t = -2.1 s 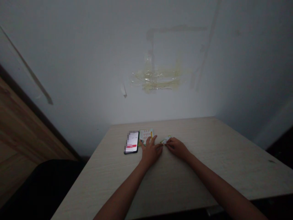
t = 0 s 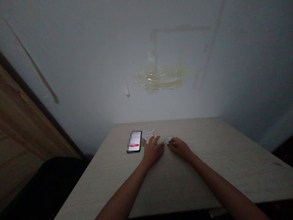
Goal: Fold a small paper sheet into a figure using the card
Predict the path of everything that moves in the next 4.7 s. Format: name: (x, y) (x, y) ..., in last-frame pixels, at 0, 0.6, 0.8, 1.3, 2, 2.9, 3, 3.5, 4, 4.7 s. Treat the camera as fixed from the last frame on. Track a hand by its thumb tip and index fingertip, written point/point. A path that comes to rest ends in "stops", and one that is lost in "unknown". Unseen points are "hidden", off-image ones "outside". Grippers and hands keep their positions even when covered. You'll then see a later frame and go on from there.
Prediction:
right hand: (170, 145)/(167, 146) (170, 145)/(167, 146) (170, 145)/(167, 146) (174, 140)/(172, 140) (175, 142)/(171, 139) (172, 144)/(170, 142) (173, 144)/(170, 142) (171, 146)/(171, 148) (171, 144)/(168, 142) (173, 144)/(169, 141)

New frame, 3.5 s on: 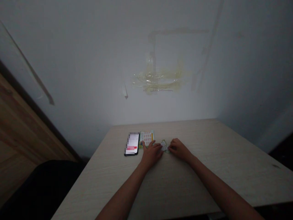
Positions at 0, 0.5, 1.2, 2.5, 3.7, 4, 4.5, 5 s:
left hand: (163, 152)/(164, 147) (162, 152)/(163, 147) (162, 151)/(160, 146) (163, 155)/(161, 147) (161, 150)/(159, 150) (160, 150)/(160, 150) (159, 148)/(159, 148) (159, 147)/(158, 147)
right hand: (169, 148)/(170, 150) (170, 146)/(166, 144) (171, 146)/(168, 143) (171, 148)/(170, 145) (170, 148)/(169, 149) (169, 146)/(170, 148) stops

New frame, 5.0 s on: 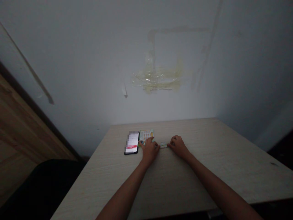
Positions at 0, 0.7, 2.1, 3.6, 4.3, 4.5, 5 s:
left hand: (159, 146)/(158, 146) (159, 148)/(162, 144) (164, 151)/(165, 148) stops
right hand: (168, 144)/(170, 145) (168, 144)/(170, 144) (167, 147)/(166, 147) (168, 143)/(166, 143) (167, 145)/(166, 144) (167, 144)/(166, 142) (168, 142)/(165, 140)

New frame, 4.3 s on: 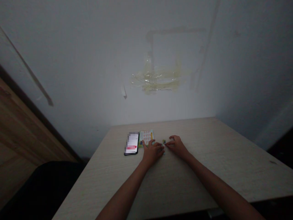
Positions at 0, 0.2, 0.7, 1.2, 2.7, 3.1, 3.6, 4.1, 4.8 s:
right hand: (167, 145)/(166, 144) (167, 144)/(166, 142) (168, 142)/(165, 140) (168, 144)/(167, 143) (167, 151)/(166, 143) (168, 152)/(166, 143) (169, 148)/(167, 148) (168, 144)/(167, 143) (168, 143)/(166, 138)

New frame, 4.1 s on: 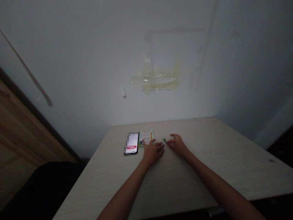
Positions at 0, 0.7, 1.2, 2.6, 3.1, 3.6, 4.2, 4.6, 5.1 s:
right hand: (168, 143)/(166, 142) (168, 142)/(165, 138) (167, 142)/(167, 142) (167, 152)/(166, 142) (169, 148)/(168, 147) (168, 145)/(167, 144) (167, 141)/(166, 140) stops

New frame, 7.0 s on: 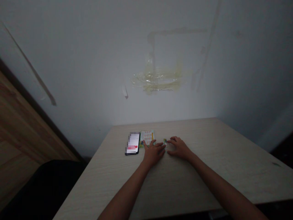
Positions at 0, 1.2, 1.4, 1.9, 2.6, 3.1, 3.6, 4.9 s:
right hand: (169, 152)/(167, 141) (169, 142)/(167, 139) (169, 143)/(166, 139) (168, 144)/(167, 142) (168, 148)/(167, 142) (169, 152)/(167, 142) (170, 147)/(168, 146) (169, 144)/(167, 140)

